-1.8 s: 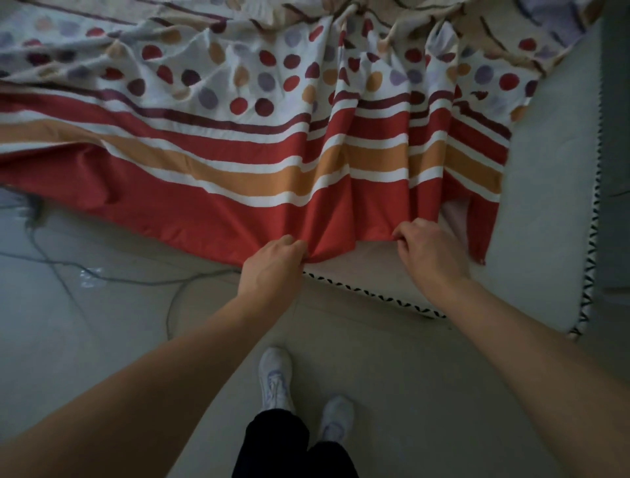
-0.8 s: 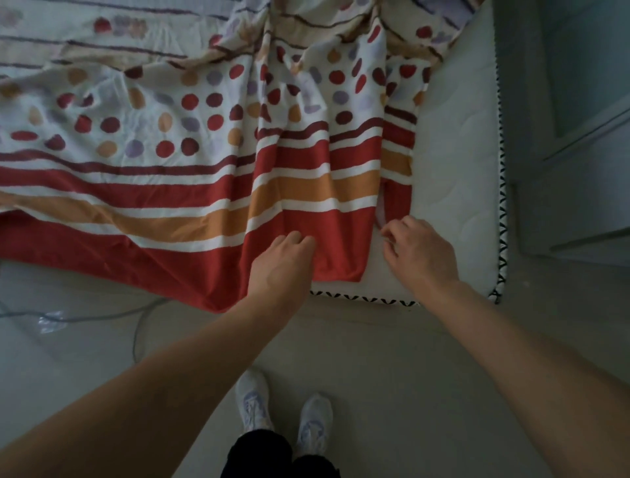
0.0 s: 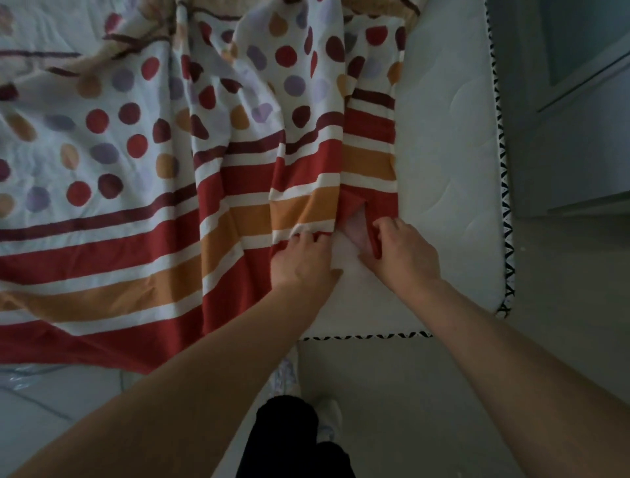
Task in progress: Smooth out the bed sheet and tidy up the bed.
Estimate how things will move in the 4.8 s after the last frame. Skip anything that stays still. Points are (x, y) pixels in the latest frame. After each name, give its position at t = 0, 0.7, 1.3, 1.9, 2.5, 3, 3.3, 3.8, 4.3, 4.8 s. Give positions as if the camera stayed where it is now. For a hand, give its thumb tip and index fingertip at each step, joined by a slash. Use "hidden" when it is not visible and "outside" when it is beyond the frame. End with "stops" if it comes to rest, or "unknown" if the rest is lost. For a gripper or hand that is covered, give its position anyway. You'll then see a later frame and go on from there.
striped polka-dot bed sheet: (187, 163) (244, 166) (399, 213) (538, 274) (547, 252) (405, 170) (405, 170) (294, 244) (263, 248) (214, 249)
left hand: (341, 264)/(325, 242) (354, 241)/(346, 215) (456, 292)/(456, 291) (563, 383)/(552, 378) (605, 363)/(585, 351) (480, 266)/(469, 271) (366, 300)/(362, 296) (312, 326)/(309, 312) (276, 354)/(277, 360) (218, 378)/(218, 375)
right hand: (359, 252)/(376, 230) (432, 252)/(433, 244) (572, 322)/(574, 316) outside outside (542, 262)/(537, 254) (435, 272)/(436, 267) (364, 318)/(367, 302) (335, 353)/(337, 350) (282, 355)/(287, 347)

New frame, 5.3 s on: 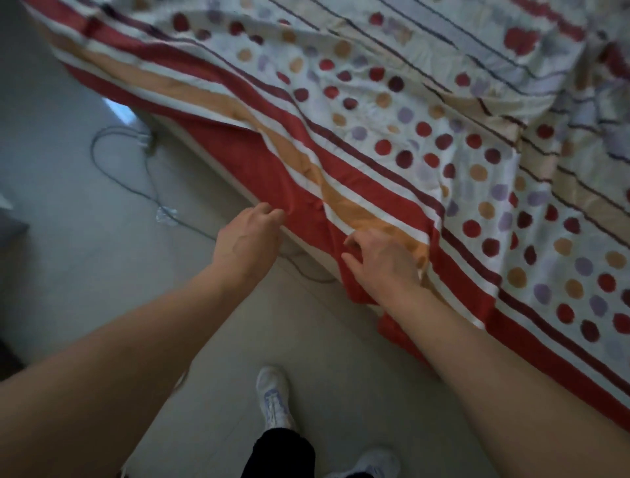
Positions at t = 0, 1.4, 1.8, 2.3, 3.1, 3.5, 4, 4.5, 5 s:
striped polka-dot bed sheet: (423, 153) (423, 153) (265, 40) (231, 18) outside outside outside outside outside
left hand: (277, 235)/(279, 224) (168, 81)/(172, 70) (181, 99)/(191, 92) (126, 98)/(133, 99) (66, 85)/(74, 81) outside/(3, 41) outside outside outside
right hand: (341, 251)/(347, 240) (194, 89)/(205, 85) (201, 102)/(208, 100) (147, 109)/(159, 112) (122, 94)/(130, 96) (69, 56)/(79, 58) (33, 4)/(43, 6) outside (41, 2)/outside

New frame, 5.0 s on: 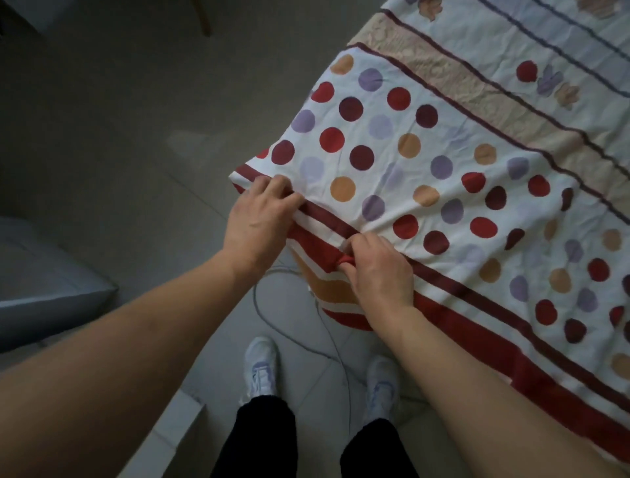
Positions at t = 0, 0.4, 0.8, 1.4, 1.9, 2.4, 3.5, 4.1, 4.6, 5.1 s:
striped polka-dot bed sheet: (472, 192) (485, 202) (476, 173) (427, 164) (396, 160) (404, 141) (613, 157) (620, 159) (560, 140) (393, 156)
left hand: (291, 221)/(298, 200) (282, 209)/(291, 206) (235, 187)/(243, 180) (223, 199)/(223, 199) (231, 199)/(229, 197) (235, 172)/(239, 173) (402, 178)/(386, 177) (401, 180)/(398, 174) (322, 181)/(323, 180) (144, 239)/(144, 241)
right hand: (339, 265)/(352, 253) (333, 256)/(344, 261) (310, 244)/(320, 250) (273, 223)/(280, 222) (267, 212)/(274, 208) (242, 214)/(268, 200) (507, 172)/(502, 169) (481, 171)/(490, 165) (405, 175)/(393, 139) (250, 186)/(238, 165)

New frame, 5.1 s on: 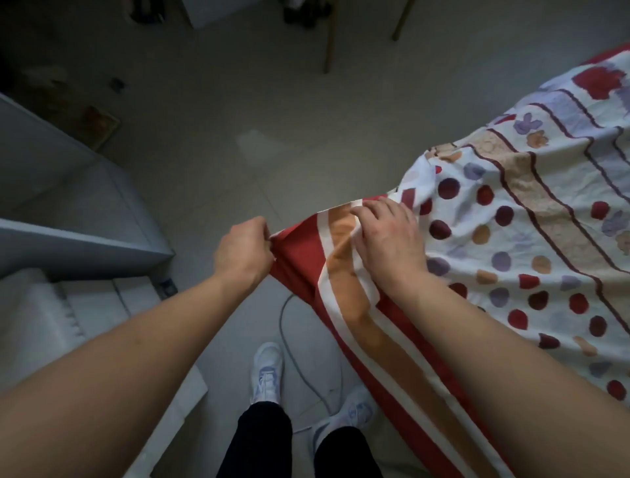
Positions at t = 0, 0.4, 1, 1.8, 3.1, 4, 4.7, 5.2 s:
striped polka-dot bed sheet: (502, 256) (425, 258) (499, 252) outside outside outside outside outside
left hand: (263, 240)/(264, 242) (192, 256)/(195, 252) (269, 238)/(268, 226) (492, 371)/(493, 359) outside outside outside outside
right hand: (364, 230)/(359, 210) (300, 237)/(294, 213) (336, 244)/(338, 230) (538, 427)/(556, 406) outside outside outside outside

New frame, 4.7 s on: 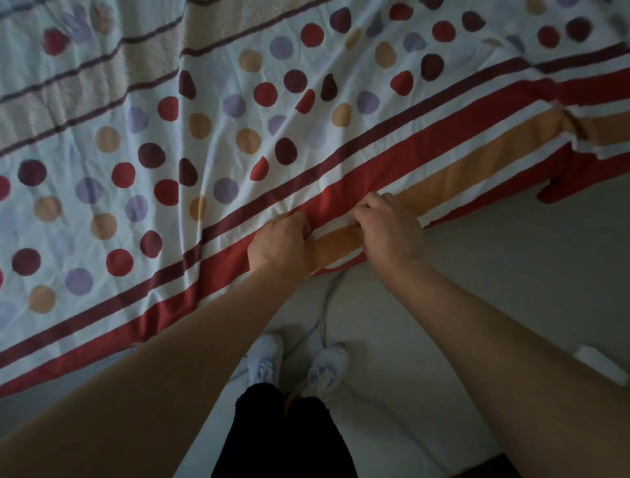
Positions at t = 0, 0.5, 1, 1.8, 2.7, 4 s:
striped polka-dot bed sheet: (256, 143) (270, 131) (354, 50) (465, 48) (505, 57) outside
left hand: (309, 230)/(306, 233) (349, 252)/(346, 256) (432, 195)/(418, 192) (480, 153)/(474, 159) (520, 197)/(516, 201) outside
right hand: (364, 226)/(356, 217) (407, 246)/(399, 244) (474, 205)/(474, 199) (504, 153)/(510, 150) (561, 190)/(557, 190) outside

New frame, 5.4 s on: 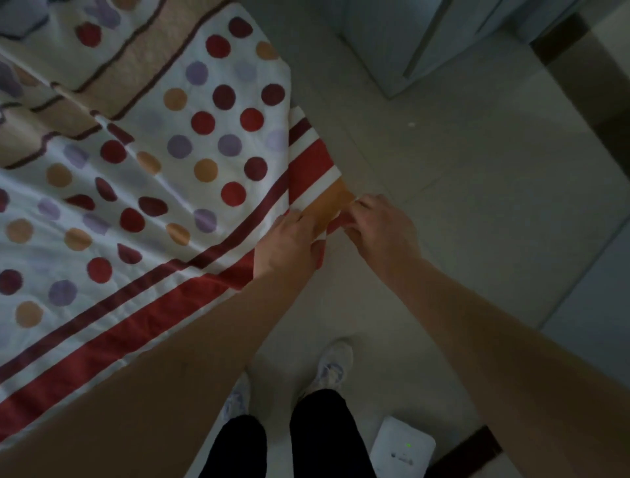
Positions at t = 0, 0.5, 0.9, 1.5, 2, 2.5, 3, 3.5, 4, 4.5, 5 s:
striped polka-dot bed sheet: (148, 187) (164, 178) (159, 176) (196, 173) outside stops
left hand: (321, 235)/(312, 226) (324, 213)/(320, 213) (338, 219)/(338, 221) (406, 193)/(401, 195) outside unknown
right hand: (349, 222)/(347, 216) (344, 200)/(340, 188) (352, 201)/(359, 199) (438, 172)/(433, 172) outside unknown

